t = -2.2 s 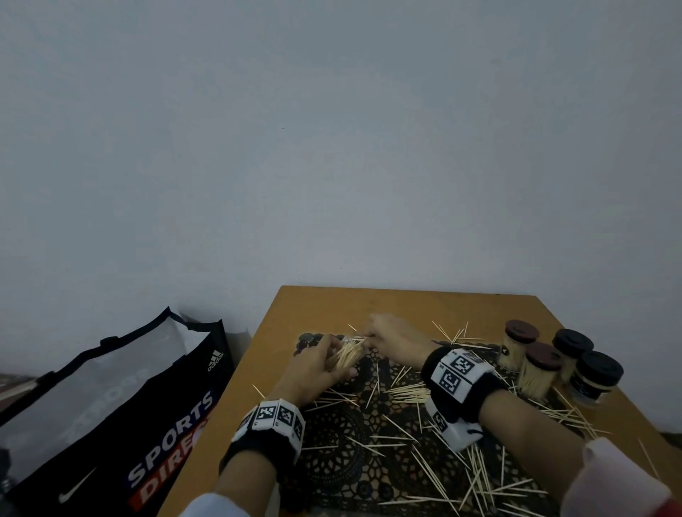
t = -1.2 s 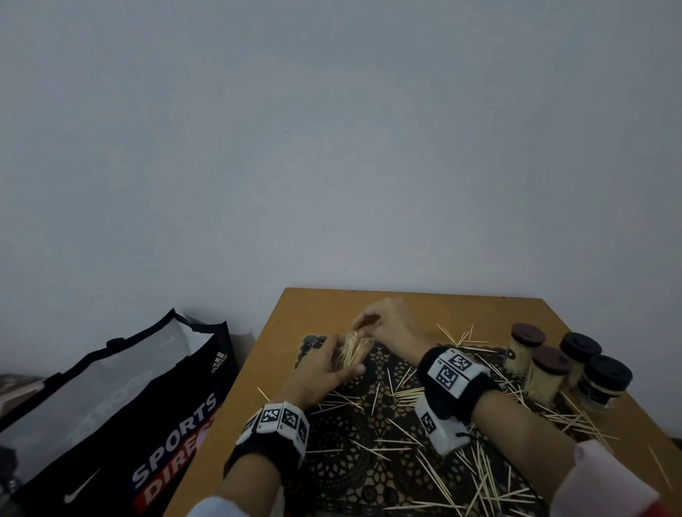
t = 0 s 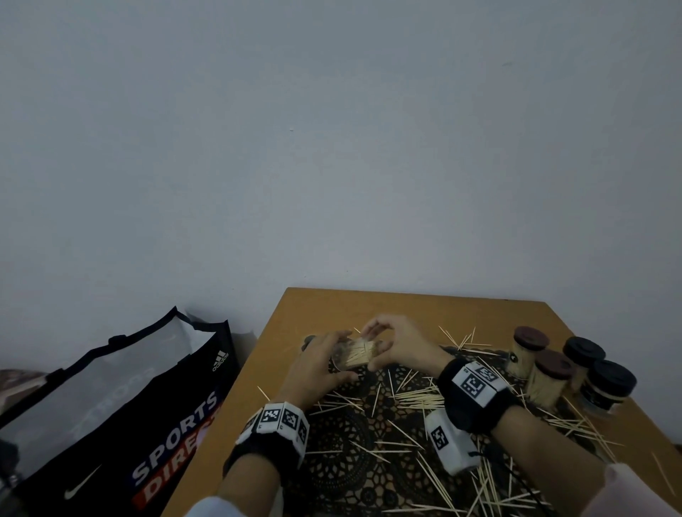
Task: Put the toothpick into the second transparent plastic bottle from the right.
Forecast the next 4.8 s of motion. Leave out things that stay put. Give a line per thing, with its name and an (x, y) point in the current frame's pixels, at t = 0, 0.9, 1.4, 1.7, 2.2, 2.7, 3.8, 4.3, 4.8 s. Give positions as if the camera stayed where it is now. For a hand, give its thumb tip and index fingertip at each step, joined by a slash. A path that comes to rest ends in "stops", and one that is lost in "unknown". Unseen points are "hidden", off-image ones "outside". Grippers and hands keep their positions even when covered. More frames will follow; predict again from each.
open clear plastic toothpick bottle: (354, 354) (356, 363) (357, 365) (357, 366) (359, 366) (362, 364) (360, 360) (357, 359) (373, 345)
small bunch of toothpicks: (418, 399) (417, 401) (413, 394) (411, 389) (394, 353) (364, 350) hidden hidden hidden
left hand: (358, 373)/(350, 330) (361, 380)/(352, 351) (361, 382)/(352, 352) (361, 383)/(353, 354) (363, 384)/(354, 357) (369, 381)/(357, 352) (368, 377)/(356, 354) (368, 375)/(353, 351) (392, 362)/(371, 339)
right hand: (368, 371)/(362, 338) (431, 409)/(413, 384) (421, 393)/(418, 389) (421, 387)/(423, 389) (398, 358)/(399, 359) (368, 349)/(367, 344) (387, 324)/(378, 314) (487, 383)/(457, 375) (497, 436)/(478, 383)

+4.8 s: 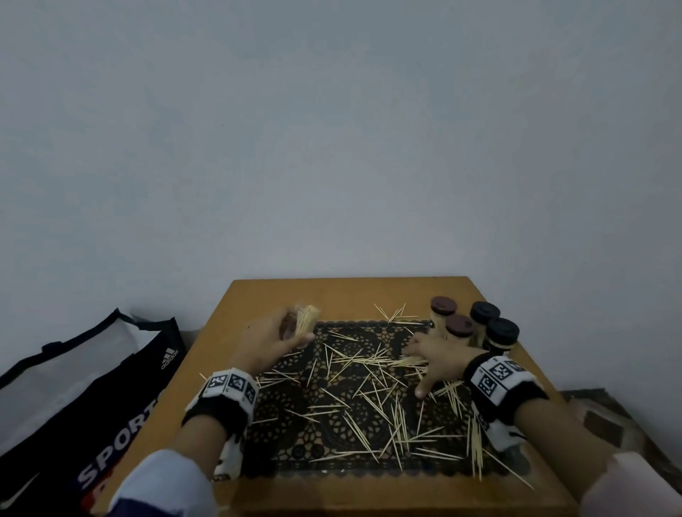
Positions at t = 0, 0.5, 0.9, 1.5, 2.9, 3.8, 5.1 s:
open clear plastic toothpick bottle: (304, 323) (344, 339) (348, 345) (349, 346) (355, 357) (358, 358) (344, 340)
small bunch of toothpicks: (407, 362) (410, 366) (402, 365) (387, 359) (365, 348) (366, 350) hidden
left hand: (319, 335)/(304, 318) (355, 353)/(340, 331) (355, 361)/(341, 339) (356, 363)/(342, 339) (364, 370)/(357, 346) (366, 373)/(360, 349) (357, 354)/(340, 333)
right hand: (414, 390)/(402, 349) (428, 373)/(412, 357) (416, 368)/(413, 362) (403, 354)/(400, 354) (388, 344)/(368, 336) (373, 337)/(370, 334) (393, 357)/(394, 358)

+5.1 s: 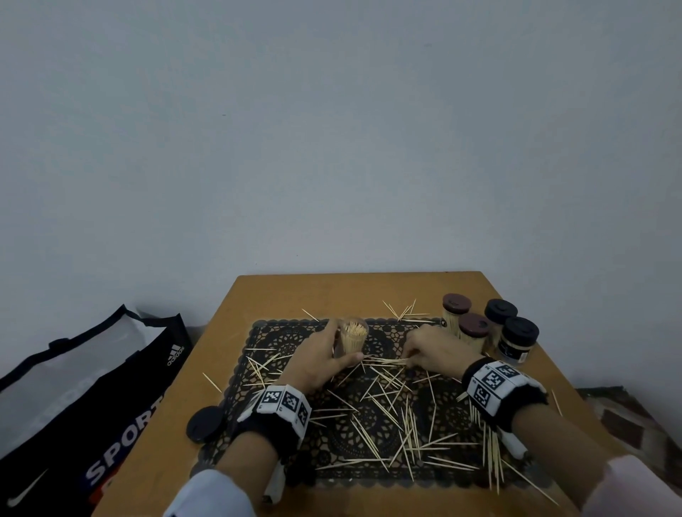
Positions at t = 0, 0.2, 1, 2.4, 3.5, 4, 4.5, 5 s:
open clear plastic toothpick bottle: (352, 339) (353, 340) (360, 350) (366, 358) (348, 335) (349, 336) stops
small bunch of toothpicks: (390, 361) (390, 360) (381, 337) (378, 346) hidden hidden hidden hidden
left hand: (365, 354)/(347, 332) (365, 356)/(347, 333) (366, 363)/(361, 333) (375, 373)/(371, 345) (361, 347)/(342, 324) (361, 349)/(342, 326) (363, 352)/(344, 330) (361, 355)/(346, 332)
right hand: (403, 357)/(404, 358) (405, 355)/(407, 357) (394, 340)/(393, 338) (386, 339)/(382, 332) (383, 376)/(380, 338) (394, 375)/(392, 338) (402, 361)/(403, 363) (399, 350)/(404, 351)

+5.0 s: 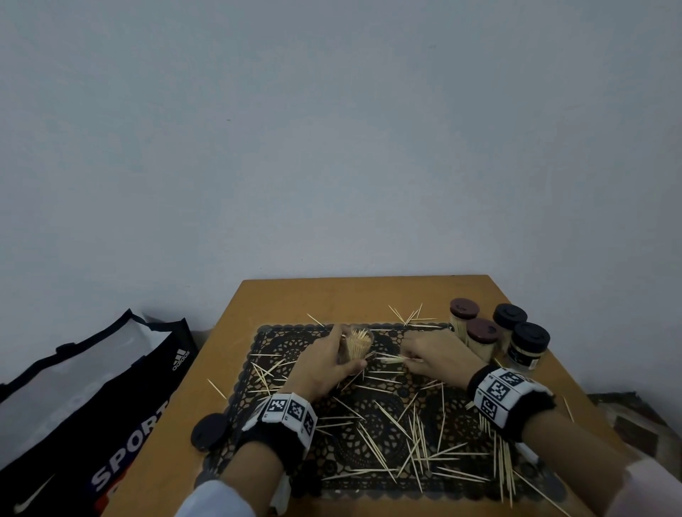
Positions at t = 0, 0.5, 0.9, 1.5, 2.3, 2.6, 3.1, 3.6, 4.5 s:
open clear plastic toothpick bottle: (357, 345) (360, 354) (365, 356) (362, 343) (360, 339) (341, 326) (344, 335) (346, 336) (335, 332)
small bunch of toothpicks: (392, 359) (386, 347) (372, 344) (373, 326) (365, 325) hidden hidden hidden hidden
small bunch of toothpicks: (411, 318) (411, 318) (411, 318) (411, 318) (411, 318) (411, 318) (396, 313) (388, 317) (364, 343)
left hand: (367, 362)/(352, 338) (367, 367)/(363, 334) (376, 369)/(368, 338) (371, 355)/(361, 327) (372, 347)/(357, 325) (354, 333)/(334, 317) (357, 341)/(335, 323) (358, 342)/(337, 325) (348, 337)/(325, 320)
right hand: (406, 356)/(411, 358) (398, 344)/(403, 350) (377, 340)/(373, 339) (379, 337)/(372, 326) (378, 315)/(361, 309) (412, 292)/(404, 266) (395, 317)/(407, 321) (402, 307)/(401, 311) (368, 350)/(372, 339)

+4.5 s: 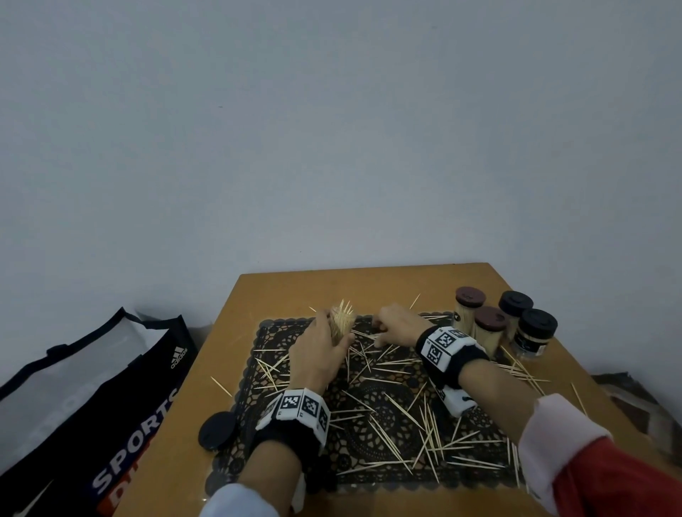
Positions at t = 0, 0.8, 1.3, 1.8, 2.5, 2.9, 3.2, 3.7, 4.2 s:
open clear plastic toothpick bottle: (341, 324) (344, 326) (345, 327) (353, 324) (356, 326) (356, 327) (355, 318) (361, 331) (358, 334)
small bunch of toothpicks: (370, 335) (382, 340) (380, 321) (355, 301) (361, 312) hidden hidden hidden hidden
left hand: (354, 330)/(329, 313) (357, 333)/(333, 314) (359, 333)/(335, 314) (370, 333)/(347, 311) (371, 334)/(350, 308) (364, 338)/(348, 310) (358, 344)/(339, 299) (366, 349)/(356, 314) (365, 345)/(352, 317)
right hand: (374, 342)/(377, 330) (392, 338)/(389, 337) (386, 321)/(385, 323) (353, 305)/(348, 301) (359, 296)/(347, 292) (358, 305)/(350, 303) (369, 328)/(365, 306) (368, 336)/(360, 313) (399, 367)/(394, 353)

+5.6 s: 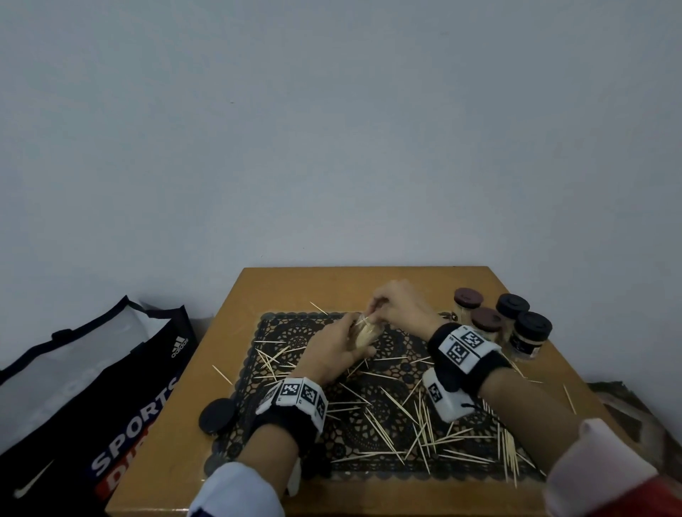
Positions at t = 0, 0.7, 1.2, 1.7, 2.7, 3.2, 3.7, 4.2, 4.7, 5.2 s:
open clear plastic toothpick bottle: (364, 334) (353, 324) (353, 326) (354, 330) (355, 332) (380, 335) (405, 343) (399, 344) (407, 347) (412, 348)
small bunch of toothpicks: hidden (416, 327) (424, 333) (429, 357) (436, 363) (422, 344) (420, 331) (410, 334) (421, 331) (423, 333)
left hand: (376, 350)/(363, 320) (368, 331)/(344, 310) (367, 334)/(345, 314) (367, 340)/(347, 319) (370, 345)/(351, 320) (390, 350)/(376, 320) (414, 360)/(403, 327) (408, 361)/(398, 328) (419, 366)/(406, 334) (424, 366)/(410, 333)
right hand: (368, 316)/(367, 312) (420, 323)/(420, 323) (432, 318)/(427, 323) (445, 343)/(435, 353) (449, 361)/(445, 364) (431, 339)/(430, 341) (427, 333)/(417, 332) (421, 337)/(408, 337) (422, 329)/(421, 328) (422, 326)/(429, 325)

